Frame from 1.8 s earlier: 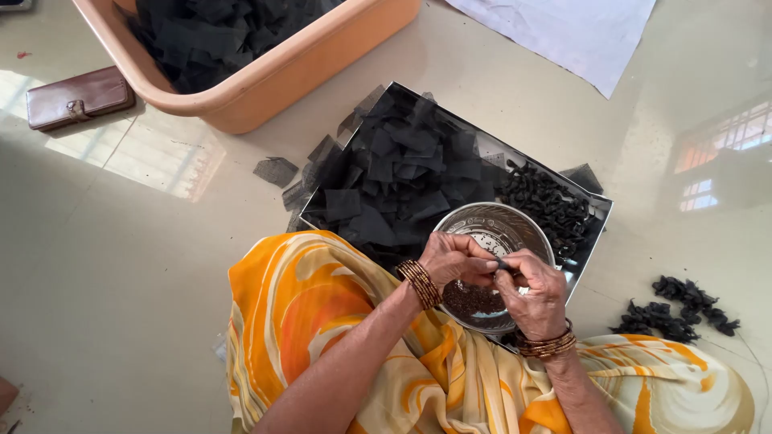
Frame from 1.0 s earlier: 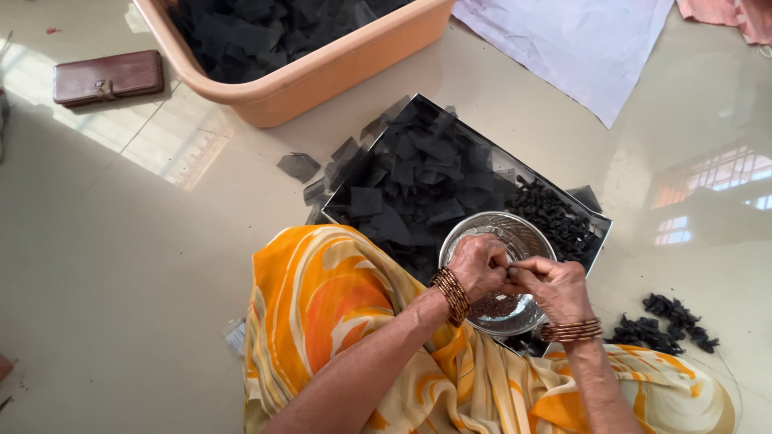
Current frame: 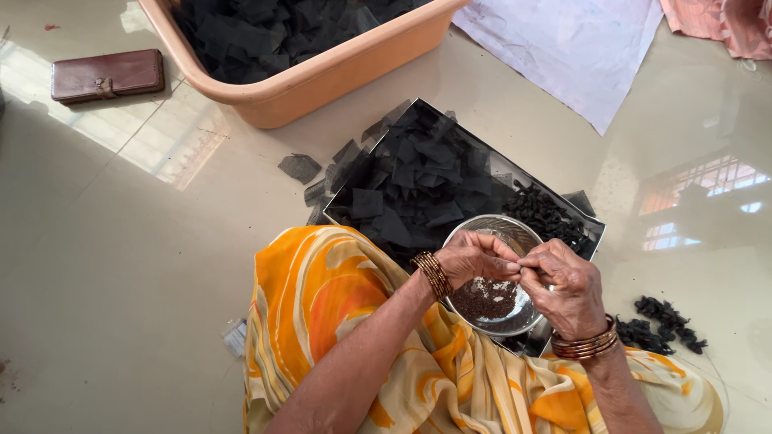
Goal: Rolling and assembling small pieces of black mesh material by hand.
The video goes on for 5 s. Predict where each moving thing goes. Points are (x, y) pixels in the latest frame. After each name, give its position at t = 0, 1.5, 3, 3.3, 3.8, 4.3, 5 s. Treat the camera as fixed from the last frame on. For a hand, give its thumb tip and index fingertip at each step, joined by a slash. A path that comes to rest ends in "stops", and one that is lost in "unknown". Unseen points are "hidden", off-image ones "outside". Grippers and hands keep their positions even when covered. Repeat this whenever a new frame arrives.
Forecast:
rolled black mesh piece: (519, 268) (513, 290) (529, 306) (522, 309) (523, 312) (514, 326) (514, 317)
left hand: (510, 263)/(514, 259) (506, 295)/(505, 293) (517, 301)/(518, 304) (516, 310)/(514, 310) (512, 303)/(517, 311) (503, 323)/(513, 323) (512, 316)/(511, 311)
right hand: (524, 269)/(522, 260) (531, 314)/(515, 283) (540, 313)/(536, 316) (542, 331)/(525, 304) (529, 316)/(525, 313) (531, 345)/(518, 317) (525, 318)/(519, 329)

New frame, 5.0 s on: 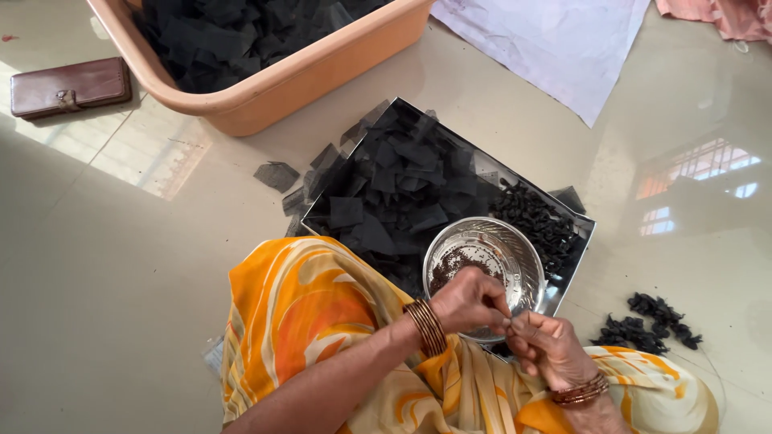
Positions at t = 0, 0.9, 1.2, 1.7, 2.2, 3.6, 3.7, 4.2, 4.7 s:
rolled black mesh piece: (509, 323) (519, 189) hidden hidden hidden hidden hidden hidden hidden
black mesh piece: hidden hidden hidden (425, 203) (426, 204) (461, 225) (460, 225) (452, 233) (458, 243)
left hand: (506, 322)/(505, 318) (438, 223)/(442, 214) (439, 230)/(439, 221) (414, 192)/(413, 195) (414, 189)/(414, 198) (445, 219)/(447, 216) (444, 222)/(446, 217) (441, 222)/(444, 223) (447, 240)/(456, 232)
right hand: (520, 323)/(515, 334) (519, 191)/(524, 205) (510, 201)/(511, 199) (510, 190)/(517, 207) (452, 197)/(445, 192) (467, 251)/(472, 248) (462, 284)/(474, 260) (449, 300)/(447, 294) (481, 255)/(481, 251)

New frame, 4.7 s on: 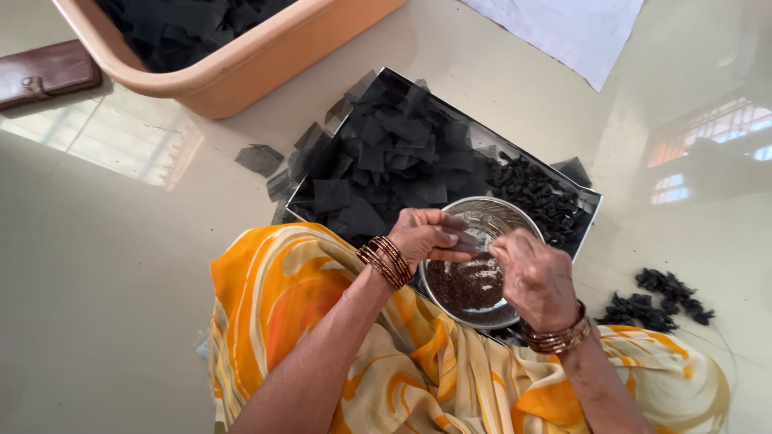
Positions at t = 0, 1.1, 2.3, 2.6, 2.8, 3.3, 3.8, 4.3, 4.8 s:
black mesh piece: (466, 239) (479, 255) (485, 253) (482, 254) (481, 256) (480, 260) (484, 256) (479, 259) (477, 262)
left hand: (454, 236)/(464, 227) (467, 254)/(480, 249) (467, 244)/(472, 240) (470, 243)/(471, 245) (471, 241)/(467, 250) (473, 249)/(465, 254) (467, 241)/(476, 239) (475, 256)/(476, 252) (474, 263)/(475, 257)
right hand: (491, 252)/(492, 248) (501, 250)/(496, 248) (505, 255)/(493, 247) (498, 255)/(492, 255) (500, 258)/(495, 259) (495, 260)/(493, 260) (510, 262)/(499, 251) (487, 261)/(485, 253) (484, 270)/(477, 259)

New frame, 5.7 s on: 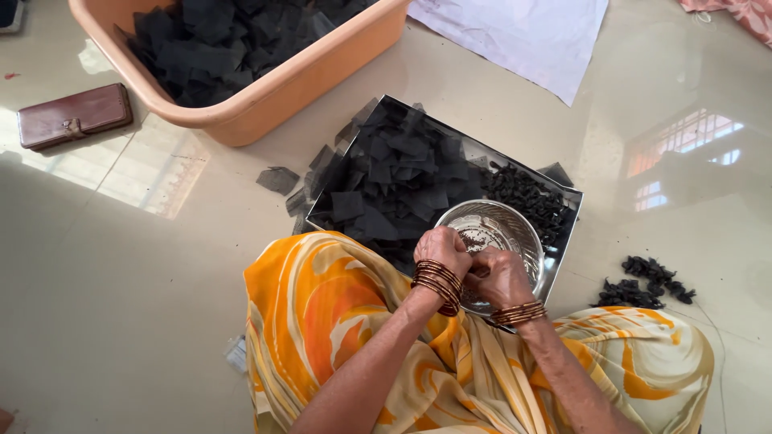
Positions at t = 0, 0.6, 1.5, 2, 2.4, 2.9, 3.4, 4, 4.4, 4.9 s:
black mesh piece: (473, 262) (471, 256) (486, 257) (488, 270) (493, 273) (498, 282) (499, 289) (500, 275) (503, 286) (499, 286)
left hand: (459, 254)/(459, 250) (461, 248)/(462, 247) (476, 255)/(477, 253) (481, 267)/(481, 265) (482, 271)/(482, 267) (489, 274)/(490, 270) (489, 282)/(497, 281) (490, 277)/(494, 268) (492, 282)/(495, 277) (493, 286)/(493, 278)
right hand: (466, 276)/(468, 267) (473, 258)/(468, 253) (499, 255)/(491, 242) (498, 272)/(495, 266) (498, 281)/(498, 269) (506, 283)/(503, 283) (527, 310)/(498, 278) (504, 277)/(503, 276) (508, 297)/(506, 287) (505, 289)/(502, 282)

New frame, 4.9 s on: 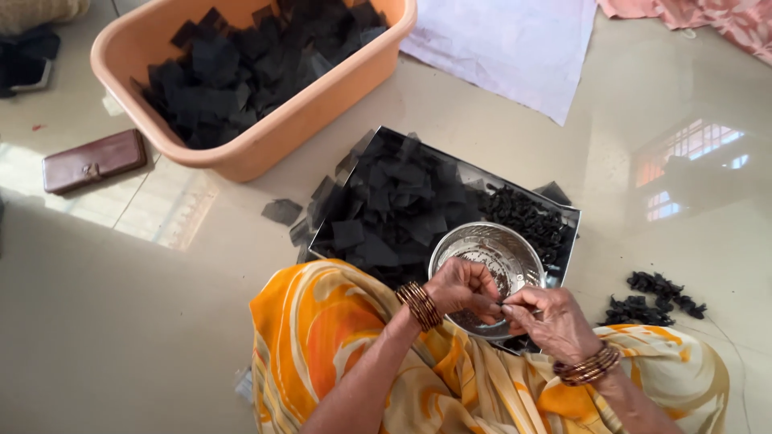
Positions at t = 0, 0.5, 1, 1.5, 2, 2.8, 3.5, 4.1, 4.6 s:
black mesh piece: (501, 306) (487, 304) (481, 308) (481, 308) (490, 316) (490, 320) (487, 311) (500, 322) (500, 326)
left hand: (494, 306)/(494, 298) (478, 301)/(480, 296) (472, 308)/(474, 302) (472, 305)/(476, 301) (480, 316)/(484, 309) (488, 326)/(490, 317) (485, 318)/(489, 316) (492, 323)/(490, 326) (495, 327)/(494, 328)
right hand: (506, 309)/(503, 302) (502, 300)/(496, 303) (484, 314)/(478, 289) (499, 322)/(486, 304) (500, 312)/(498, 321) (506, 339)/(495, 326) (510, 332)/(494, 303) (498, 325)/(502, 333) (522, 341)/(507, 315)

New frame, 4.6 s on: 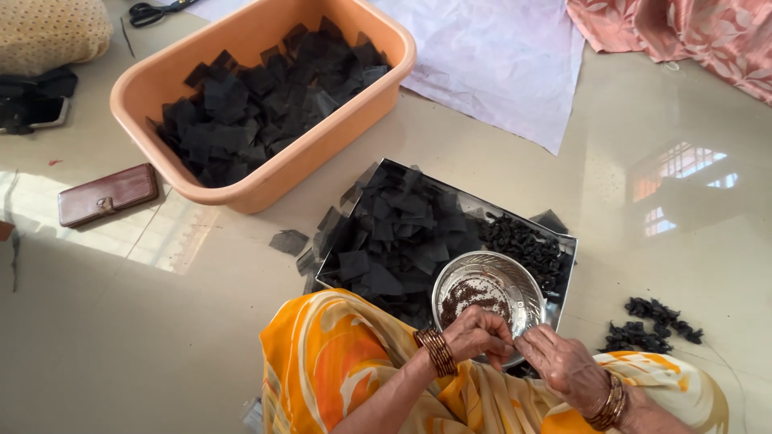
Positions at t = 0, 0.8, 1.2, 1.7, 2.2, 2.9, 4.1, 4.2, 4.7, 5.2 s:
black mesh piece: (515, 345) (515, 349) (516, 355) (513, 357) (513, 347) (501, 307) hidden hidden hidden hidden
black mesh square: hidden hidden hidden hidden hidden hidden hidden hidden (437, 253) (470, 269)
left hand: (509, 347)/(508, 347) (505, 344)/(510, 349) (509, 353)/(511, 353) (509, 356)/(508, 361) (507, 344)/(507, 345) (463, 321)/(472, 323) (318, 369)/(313, 379) (317, 371)/(314, 386) (312, 367)/(304, 357) (397, 355)/(367, 379)
right hand: (539, 359)/(521, 334) (518, 352)/(523, 349) (538, 374)/(515, 346) (521, 354)/(521, 365) (532, 360)/(518, 336) (497, 300)/(500, 313) (489, 288)/(486, 286) (471, 273)/(467, 271) (438, 254)/(440, 255) (462, 271)/(460, 272)

